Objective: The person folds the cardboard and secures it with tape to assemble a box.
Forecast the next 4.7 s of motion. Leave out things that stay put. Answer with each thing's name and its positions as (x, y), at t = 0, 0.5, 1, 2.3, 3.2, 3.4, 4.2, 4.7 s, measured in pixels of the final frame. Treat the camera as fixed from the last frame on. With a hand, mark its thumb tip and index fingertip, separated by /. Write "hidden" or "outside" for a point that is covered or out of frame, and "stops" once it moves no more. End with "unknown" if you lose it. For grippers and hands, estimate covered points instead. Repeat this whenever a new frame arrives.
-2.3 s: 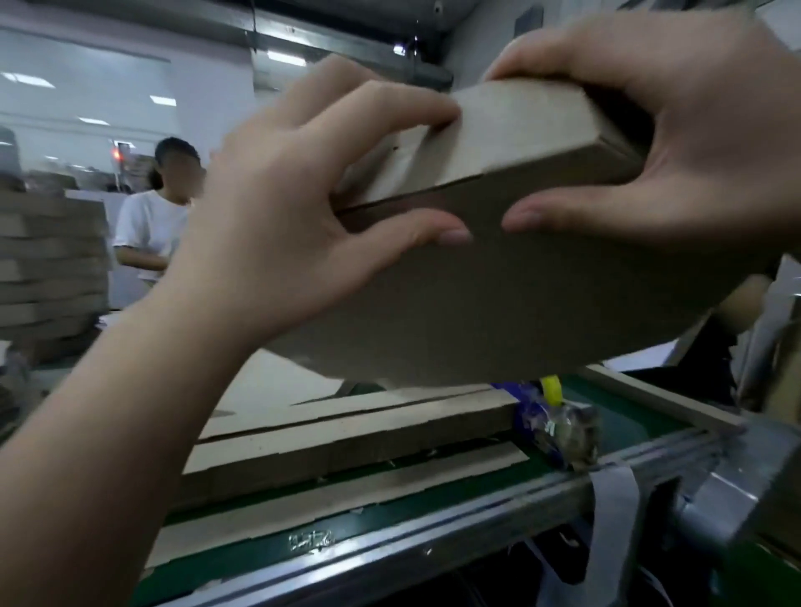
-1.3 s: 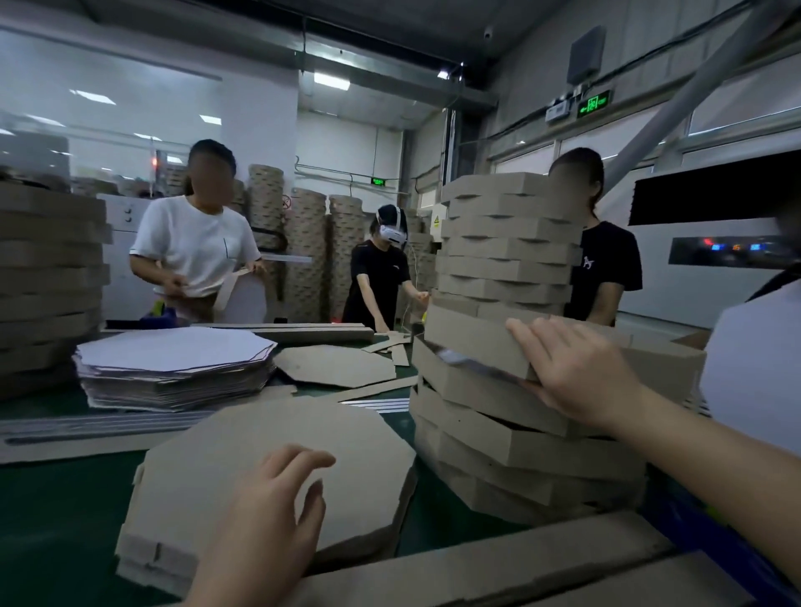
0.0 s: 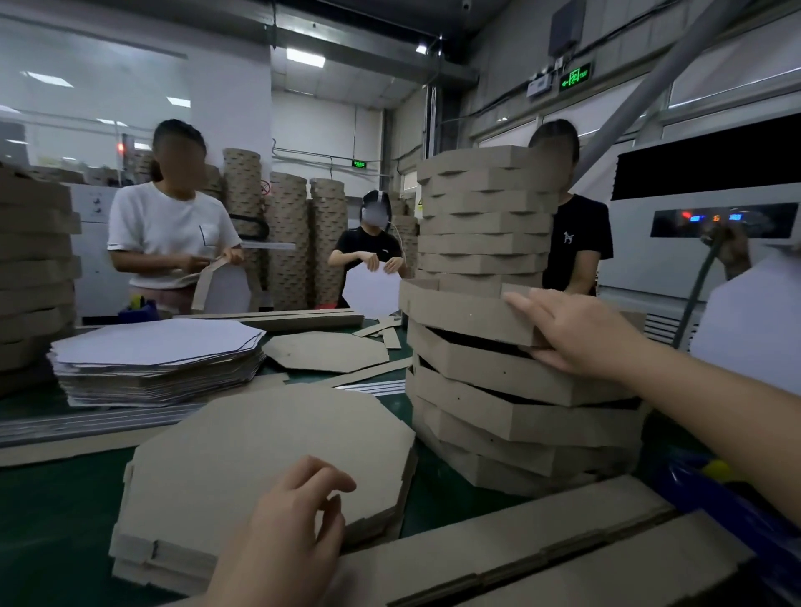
octagonal cardboard box: (513, 313) (516, 315) (512, 313) (559, 329) stops
octagonal cardboard panel: (269, 457) (269, 457) (269, 457) (275, 453) (210, 469) outside outside outside
creased cardboard side strip: (626, 569) (626, 569) (626, 569) (626, 569) (626, 569) (626, 569) outside outside
left hand: (342, 501)/(364, 503) (340, 508)/(365, 510) (338, 509)/(365, 514) (322, 504)/(344, 498) unknown
right hand: (540, 361)/(520, 297) (533, 353)/(512, 285) (514, 342)/(493, 276) (359, 525)/(352, 502) unknown

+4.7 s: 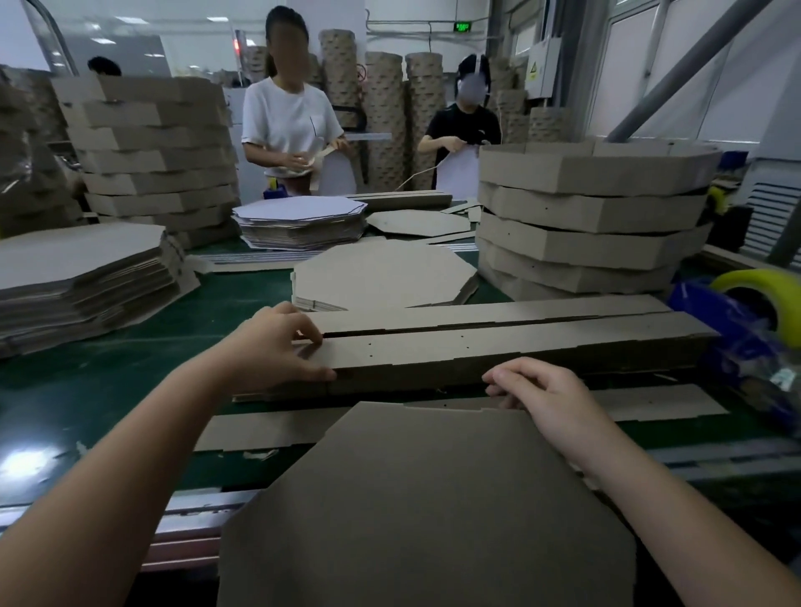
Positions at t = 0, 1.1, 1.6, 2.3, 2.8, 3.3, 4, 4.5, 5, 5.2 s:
octagonal cardboard panel: (428, 538) (442, 587) (442, 587) (442, 587) (535, 577) (543, 554) (566, 562) (537, 553) (564, 562) (575, 562)
creased cardboard side strip: (482, 340) (543, 234) (702, 365) (574, 405) (531, 445) (533, 394) (512, 415) (498, 429) (530, 445) (552, 447)
left hand: (337, 372)/(325, 341) (356, 383)/(349, 333) (454, 402)/(435, 348) (562, 435)/(517, 383) (538, 474)/(508, 413) (480, 438)/(464, 421) (528, 488)/(437, 390) (502, 490)/(455, 351) (513, 466)/(536, 422) (551, 464)/(576, 438)
right hand: (492, 370)/(478, 377) (711, 213)/(662, 224) outside outside/(763, 424) (536, 455)/(519, 405) (585, 443)/(566, 383) (585, 462)/(551, 398) (570, 478)/(527, 398) (565, 478)/(525, 396) (575, 481)/(543, 392)

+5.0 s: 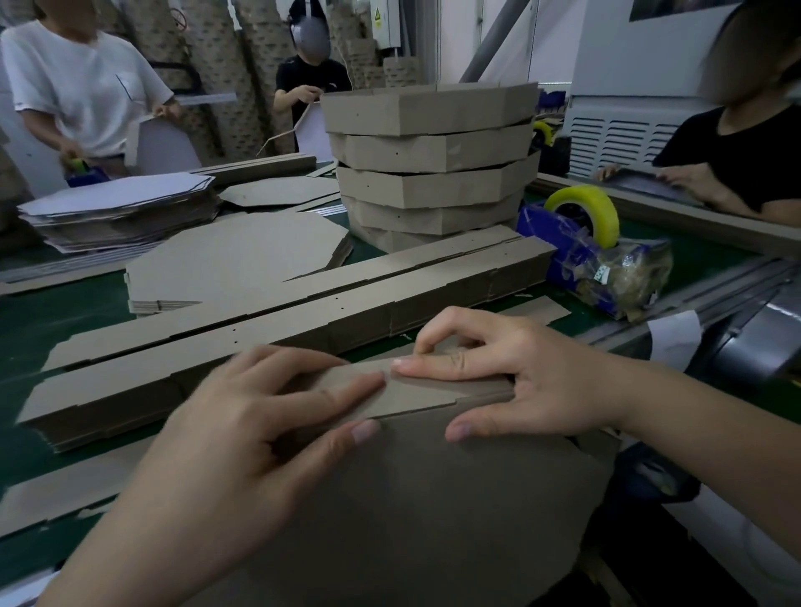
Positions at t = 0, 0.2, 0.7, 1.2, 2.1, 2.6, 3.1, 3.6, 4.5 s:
octagonal cardboard panel: (413, 519) (425, 514) (455, 518) (451, 545) (483, 526) (477, 537) (447, 540) (418, 534) (425, 528)
creased cardboard side strip: (419, 390) (443, 386) (471, 379) (479, 368) (487, 366) (480, 368) (465, 369) (463, 367) (471, 373)
piece of clear tape: hidden hidden hidden hidden (652, 262) (675, 293) (504, 370) (440, 394) (447, 401)
left hand: (373, 427)/(396, 373) (413, 412)/(439, 376) (437, 403)/(451, 376) (445, 390)/(463, 365) (451, 390)/(472, 363) (452, 394)/(461, 366) (438, 391)/(445, 374) (424, 393)/(436, 379) (450, 390)/(457, 384)
right hand: (437, 417)/(391, 348) (450, 416)/(409, 339) (467, 419)/(434, 335) (642, 226)/(641, 245) (683, 258)/(706, 267) (681, 285)/(685, 285) (496, 387)/(498, 397) (451, 400)/(439, 414) (442, 440)/(416, 445)

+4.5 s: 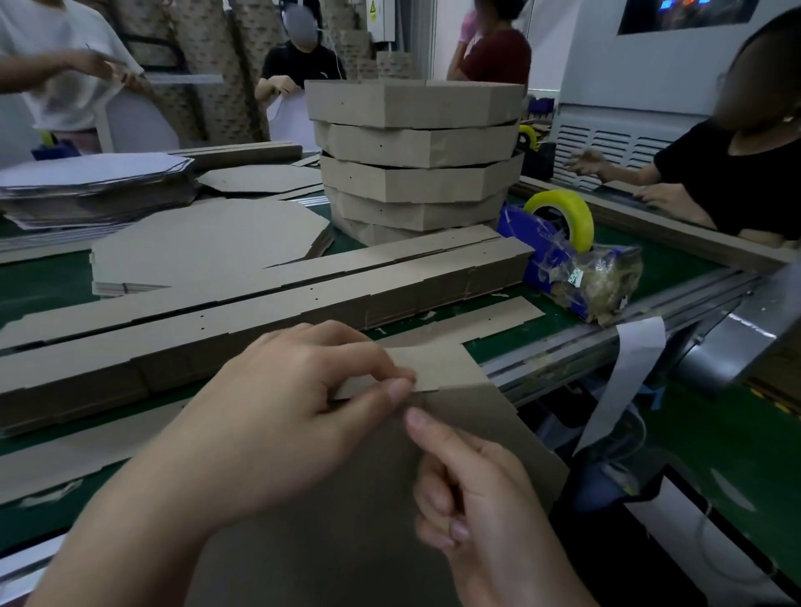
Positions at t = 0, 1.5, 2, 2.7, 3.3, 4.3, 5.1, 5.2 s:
octagonal cardboard panel: (363, 519) (422, 544) (409, 542) (399, 538) (387, 513) (417, 501) (403, 506) (403, 507)
creased cardboard side strip: (434, 367) (405, 372) (427, 413) (442, 420) (440, 386) (455, 379) (462, 375) (460, 373)
piece of clear tape: hidden hidden hidden hidden hidden (631, 252) (587, 277) (553, 283)
left hand: (410, 382)/(421, 378) (488, 481)/(504, 399) (359, 476)/(381, 383) (430, 462)/(454, 411) (402, 418)/(431, 384) (419, 406)/(447, 373) (435, 405)/(443, 386) (435, 400)/(442, 380)
right hand: (401, 433)/(377, 439) (485, 387)/(444, 371) (495, 408)/(466, 381) (457, 400)/(431, 382) (497, 341)/(470, 336) (649, 246)/(666, 249) (597, 278)/(595, 282) (575, 281)/(552, 289)

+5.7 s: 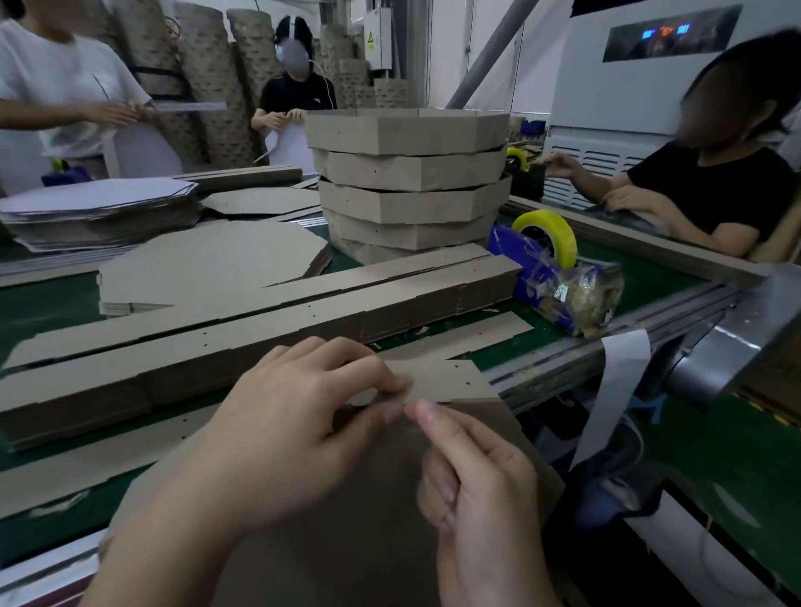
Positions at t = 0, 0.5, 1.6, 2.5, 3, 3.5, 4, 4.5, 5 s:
octagonal cardboard panel: (350, 538) (351, 537) (353, 533) (413, 518) (421, 481) (453, 508) (406, 524) (409, 510) (383, 526)
creased cardboard side strip: (432, 382) (432, 383) (433, 383) (458, 382) (462, 359) (475, 385) (414, 407) (424, 387) (440, 384)
piece of clear tape: (407, 403) (407, 409) (409, 421) (438, 404) (394, 431) (343, 464) hidden hidden hidden
left hand: (404, 404)/(406, 399) (399, 409)/(408, 398) (425, 405)/(403, 419) (480, 424)/(448, 399) unknown
right hand: (419, 410)/(392, 411) (408, 418)/(396, 445) (401, 472)/(367, 497) (500, 357)/(475, 357) (545, 335)/(537, 347) (544, 344)/(520, 363) (436, 369)/(426, 379) (452, 355)/(433, 369) (585, 227)/(578, 230)

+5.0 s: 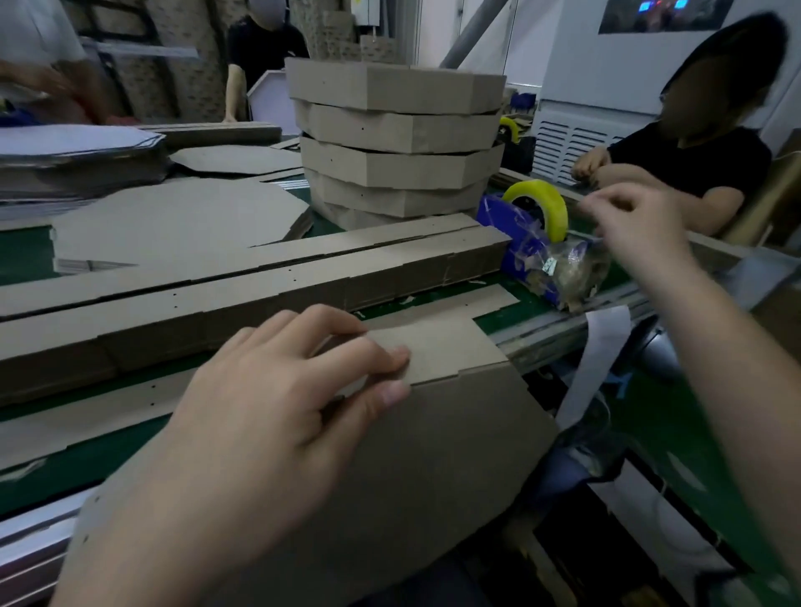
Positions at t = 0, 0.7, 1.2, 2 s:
octagonal cardboard panel: (369, 494) (380, 469) (387, 463) (391, 479)
piece of clear tape: hidden (577, 220) (602, 261) (424, 376)
right hand: (580, 197)/(573, 201) (589, 221)/(587, 225) (616, 255)/(627, 264) (391, 421)/(410, 400)

